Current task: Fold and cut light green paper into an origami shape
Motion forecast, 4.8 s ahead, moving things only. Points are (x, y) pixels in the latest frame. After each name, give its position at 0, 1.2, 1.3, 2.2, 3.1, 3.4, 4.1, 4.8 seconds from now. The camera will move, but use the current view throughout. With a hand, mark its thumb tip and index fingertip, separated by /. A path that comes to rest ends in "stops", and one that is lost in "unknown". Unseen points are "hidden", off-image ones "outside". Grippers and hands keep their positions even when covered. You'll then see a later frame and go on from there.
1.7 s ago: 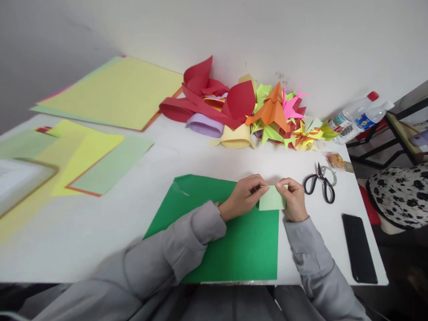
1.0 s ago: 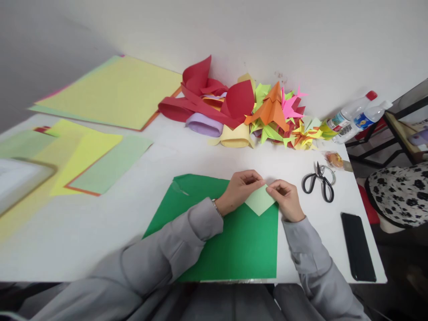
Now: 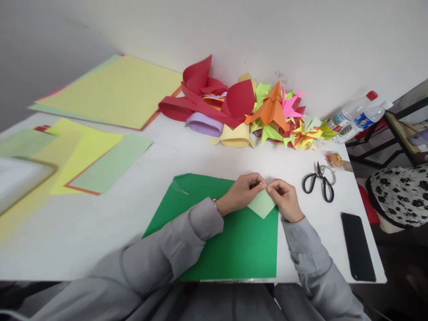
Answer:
small folded light green paper: (262, 203) (264, 197) (264, 196) (266, 195) (267, 190) (260, 205) (261, 205) (265, 203)
left hand: (267, 186)/(263, 190) (268, 182)/(261, 189) (269, 184)/(260, 191) (268, 181)/(257, 189) (263, 173)/(251, 187) (269, 185)/(262, 190) stops
right hand: (266, 187)/(267, 192) (272, 183)/(273, 190) (273, 183)/(275, 191) (277, 181)/(280, 195) (278, 180)/(279, 191) (268, 188)/(271, 198) (266, 189)/(268, 193) (268, 186)/(269, 191)

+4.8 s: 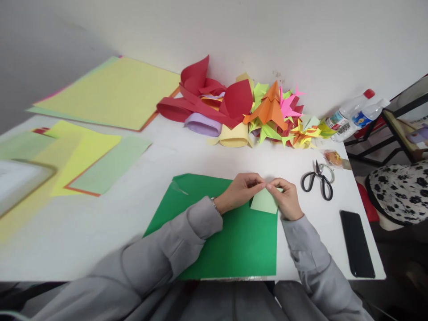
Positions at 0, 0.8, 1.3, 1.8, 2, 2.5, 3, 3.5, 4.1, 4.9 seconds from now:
small folded light green paper: (264, 202) (266, 198) (264, 196) (263, 194) (262, 194) (262, 199) (262, 197) (263, 197) (264, 195) (267, 189)
left hand: (267, 185)/(263, 190) (266, 184)/(262, 187) (267, 185)/(264, 188) (266, 184)/(263, 187) (266, 184)/(263, 187) (266, 187)/(263, 191) (267, 185)/(261, 188) (266, 186)/(262, 189) (266, 183)/(258, 187) (265, 179)/(258, 180)
right hand: (267, 185)/(268, 190) (269, 184)/(274, 191) (271, 184)/(273, 189) (273, 183)/(273, 189) (272, 183)/(272, 189) (267, 185)/(268, 190) (269, 184)/(270, 188) (268, 185)/(268, 188) (272, 183)/(273, 186) (280, 177)/(281, 184)

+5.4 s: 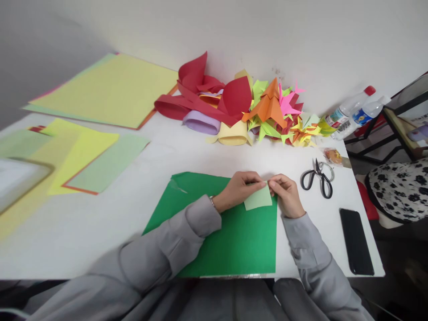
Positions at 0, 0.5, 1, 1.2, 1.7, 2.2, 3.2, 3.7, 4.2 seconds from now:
small folded light green paper: (258, 197) (258, 198) (258, 196) (261, 195) (260, 195) (260, 195) (262, 197) (264, 191) (266, 176)
left hand: (267, 183)/(263, 188) (266, 185)/(264, 189) (265, 184)/(262, 188) (266, 183)/(262, 187) (265, 183)/(260, 186) (266, 184)/(261, 187) (268, 184)/(255, 189) (264, 178)/(257, 185) (263, 175)/(255, 178)
right hand: (269, 183)/(269, 186) (266, 184)/(269, 188) (266, 183)/(269, 188) (269, 182)/(271, 187) (268, 182)/(269, 186) (267, 183)/(268, 187) (267, 182)/(269, 186) (272, 180)/(274, 182) (279, 175)/(278, 178)

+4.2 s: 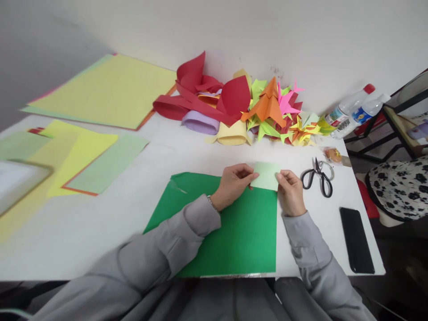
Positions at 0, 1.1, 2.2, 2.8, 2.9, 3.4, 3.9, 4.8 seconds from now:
small folded light green paper: (265, 176) (269, 172) (264, 175) (262, 170) (262, 171) (261, 173) (267, 184) (257, 166)
left hand: (262, 175)/(254, 178) (266, 182)/(267, 171) (257, 167)/(257, 165) (252, 165)/(254, 170) (253, 166)/(254, 173) (261, 180)/(262, 180) (265, 183)/(268, 181) (257, 170)/(261, 168)
right hand: (278, 175)/(278, 177) (283, 172)/(282, 171) (279, 179)/(276, 178) (263, 191)/(271, 170) (265, 187)/(272, 172) (268, 183)/(270, 169) (279, 175)/(277, 177) (263, 185)/(265, 186)

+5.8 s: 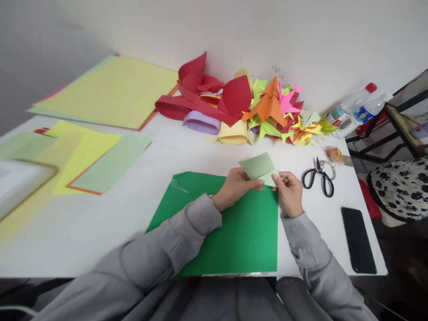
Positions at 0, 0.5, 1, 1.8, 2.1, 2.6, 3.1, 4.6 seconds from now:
small folded light green paper: (260, 169) (264, 170) (264, 169) (268, 168) (269, 169) (270, 170) (275, 171) (264, 178)
left hand: (268, 182)/(265, 179) (268, 183)/(264, 182) (269, 183)/(264, 184) (269, 183)/(265, 185) (269, 182)/(261, 188) (269, 180)/(264, 185) (266, 179)/(264, 182) (264, 195)/(258, 196)
right hand: (274, 175)/(275, 177) (274, 177)/(273, 178) (274, 177)/(274, 180) (278, 175)/(277, 179) (278, 175)/(277, 179) (280, 175)/(279, 179) (284, 173)/(284, 178) (275, 180)/(277, 184)

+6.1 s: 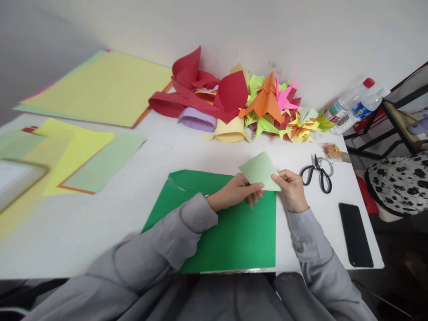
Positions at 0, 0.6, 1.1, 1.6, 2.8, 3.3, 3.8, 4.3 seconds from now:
small folded light green paper: (261, 171) (261, 171) (261, 171) (261, 169) (257, 174) (252, 171) (250, 169) (239, 160)
left hand: (268, 186)/(262, 197) (265, 186)/(259, 195) (266, 186)/(259, 195) (269, 191)/(261, 196) (261, 181)/(254, 194) (258, 175)/(250, 192) (257, 172)/(249, 193) (250, 165)/(245, 180)
right hand: (272, 176)/(275, 181) (272, 176)/(273, 180) (272, 176)/(273, 179) (273, 175)/(275, 179) (262, 182)/(267, 188) (267, 177)/(271, 183) (272, 174)/(274, 179) (279, 170)/(280, 174)

